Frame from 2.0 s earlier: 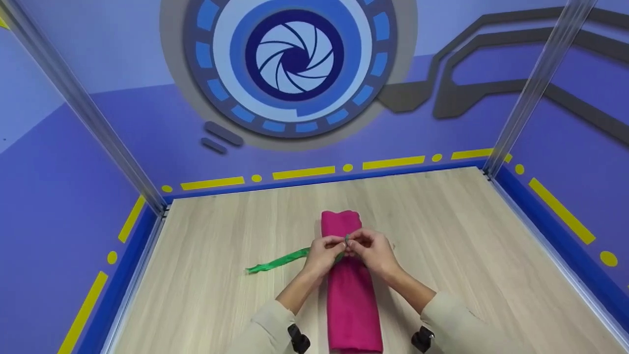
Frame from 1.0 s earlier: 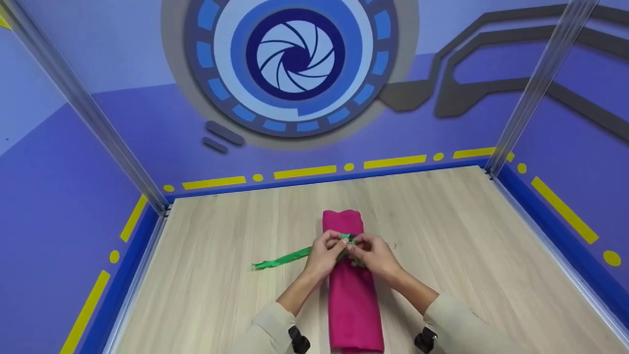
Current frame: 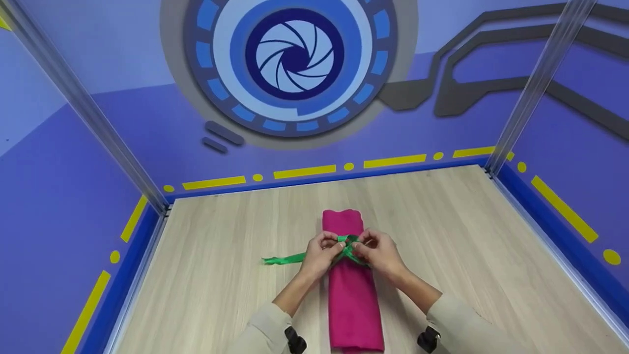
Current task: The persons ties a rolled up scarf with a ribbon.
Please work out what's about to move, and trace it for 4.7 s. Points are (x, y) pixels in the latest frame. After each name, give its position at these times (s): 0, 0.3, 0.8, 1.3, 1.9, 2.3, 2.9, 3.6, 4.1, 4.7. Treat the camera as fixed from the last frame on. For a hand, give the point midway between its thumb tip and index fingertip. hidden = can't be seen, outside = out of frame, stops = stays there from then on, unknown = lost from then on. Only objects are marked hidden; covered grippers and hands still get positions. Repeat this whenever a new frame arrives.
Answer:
green ribbon: (347, 252) (346, 252) (344, 255) (345, 256) (344, 256) (341, 257) (345, 259) (347, 261) stops
left hand: (345, 244) (341, 240) (340, 247) (332, 254) (325, 257) (326, 254) (319, 258) (310, 262) (306, 265) (295, 272)
right hand: (359, 248) (360, 248) (362, 247) (365, 249) (374, 252) (373, 248) (382, 249) (390, 247) (398, 251) (408, 263)

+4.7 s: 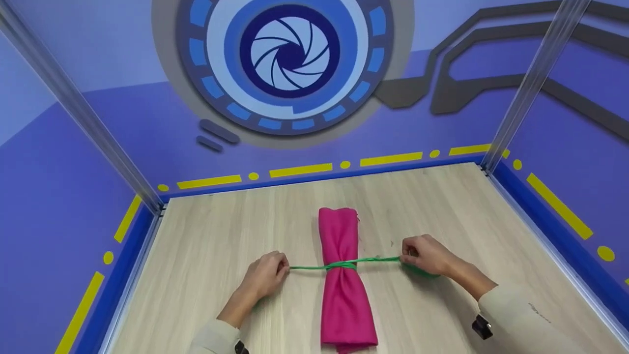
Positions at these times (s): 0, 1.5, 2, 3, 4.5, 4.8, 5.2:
left hand: (291, 272) (286, 270) (297, 267) (321, 276) (333, 270) (331, 271) (330, 266)
right hand: (405, 262) (413, 260) (414, 251) (407, 262) (382, 266) (383, 268) (386, 270)

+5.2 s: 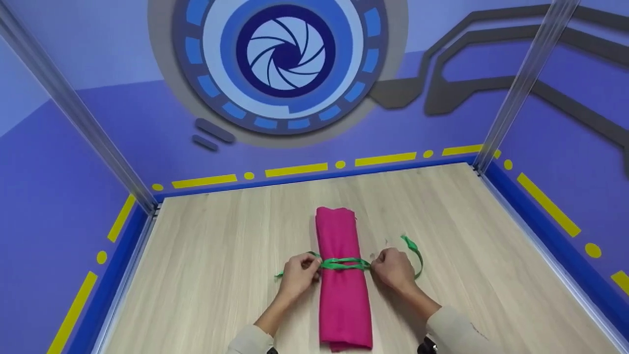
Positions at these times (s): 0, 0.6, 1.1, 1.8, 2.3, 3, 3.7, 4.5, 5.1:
left hand: (325, 264) (319, 248) (319, 239) (312, 240) (323, 239) (327, 233) (342, 238) stops
right hand: (381, 268) (379, 250) (375, 236) (381, 241) (371, 239) (367, 230) (351, 229) (343, 238) (343, 240)

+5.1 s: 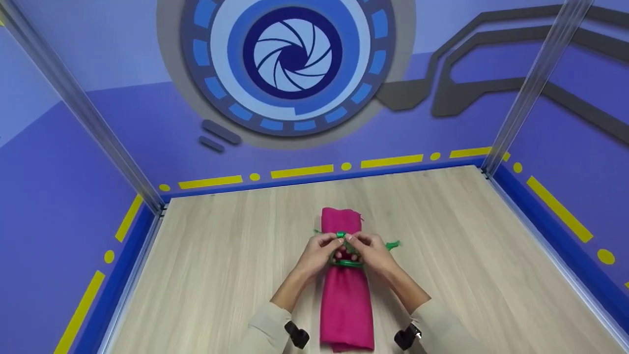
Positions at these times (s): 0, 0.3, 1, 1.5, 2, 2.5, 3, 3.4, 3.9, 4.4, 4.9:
green ribbon: (344, 260) (343, 258) (344, 246) (344, 247) (341, 248) stops
right hand: (348, 243) (348, 243) (355, 239) (355, 240) (352, 250) (348, 257) stops

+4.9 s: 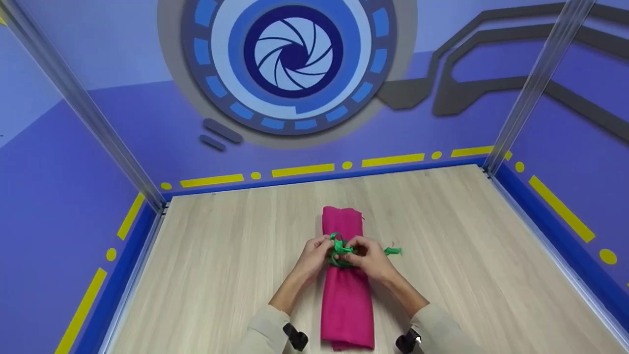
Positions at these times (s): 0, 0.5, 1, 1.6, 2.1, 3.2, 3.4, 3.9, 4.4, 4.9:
left hand: (340, 247) (340, 247) (338, 245) (335, 244) (328, 240) (309, 250) (308, 255) (303, 262) stops
right hand: (346, 256) (353, 250) (358, 246) (359, 257) (363, 245) (382, 250) (386, 253) (396, 261) (399, 263) (401, 266)

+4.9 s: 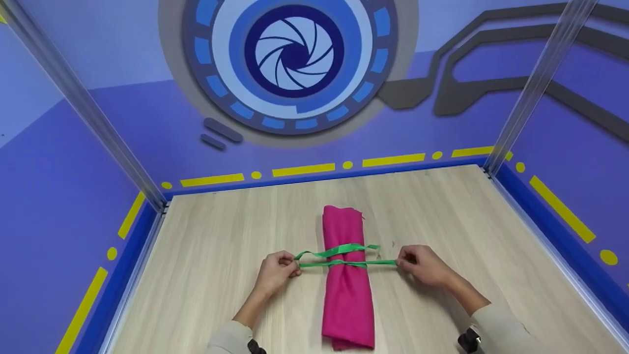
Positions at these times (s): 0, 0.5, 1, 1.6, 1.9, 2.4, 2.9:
left hand: (301, 266) (301, 265) (301, 266) (301, 266) (301, 266) (293, 259) (277, 243)

